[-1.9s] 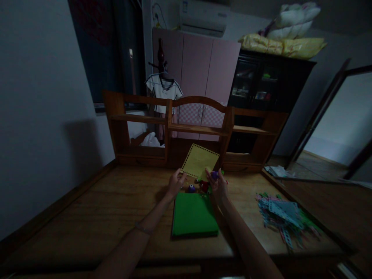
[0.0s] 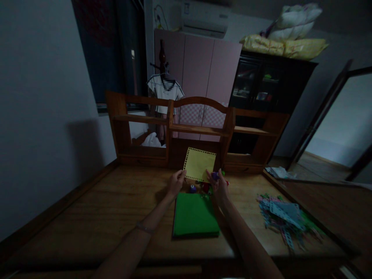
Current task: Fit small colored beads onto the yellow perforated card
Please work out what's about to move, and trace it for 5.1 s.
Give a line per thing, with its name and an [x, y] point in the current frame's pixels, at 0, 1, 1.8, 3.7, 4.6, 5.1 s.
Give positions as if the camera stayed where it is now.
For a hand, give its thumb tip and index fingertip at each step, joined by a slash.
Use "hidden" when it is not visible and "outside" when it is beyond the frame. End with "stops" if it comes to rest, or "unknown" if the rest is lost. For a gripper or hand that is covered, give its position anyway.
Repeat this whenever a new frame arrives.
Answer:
yellow perforated card: [199, 164] [197, 166] [197, 165] [192, 163] [191, 161] [195, 162]
left hand: [186, 172]/[186, 177] [186, 172]/[186, 178] [186, 173]/[187, 174] [186, 172]/[185, 175] [188, 174]/[185, 175] [193, 178]/[192, 179]

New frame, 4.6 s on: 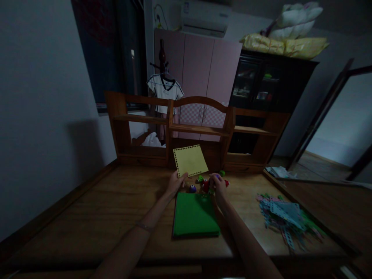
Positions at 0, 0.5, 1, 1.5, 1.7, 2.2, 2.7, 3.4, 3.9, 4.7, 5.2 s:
yellow perforated card: [191, 161] [195, 162] [198, 165] stops
left hand: [188, 174]/[185, 174] [193, 178]/[192, 179] [187, 172]/[187, 176] [189, 173]/[187, 174] stops

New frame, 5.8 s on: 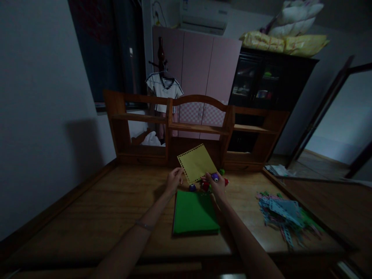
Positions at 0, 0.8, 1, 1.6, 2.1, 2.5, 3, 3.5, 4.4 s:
yellow perforated card: [196, 164] [199, 162] [199, 162] [199, 163] [200, 162] [199, 162] [197, 162] [194, 162] [198, 172]
left hand: [184, 169]/[184, 171] [192, 176]/[189, 175] [192, 176]/[189, 175] [190, 174]/[189, 174] [190, 173]/[189, 174] [186, 171]/[187, 173] [186, 171]/[186, 172] [189, 173]/[188, 175] [190, 174]/[186, 181]

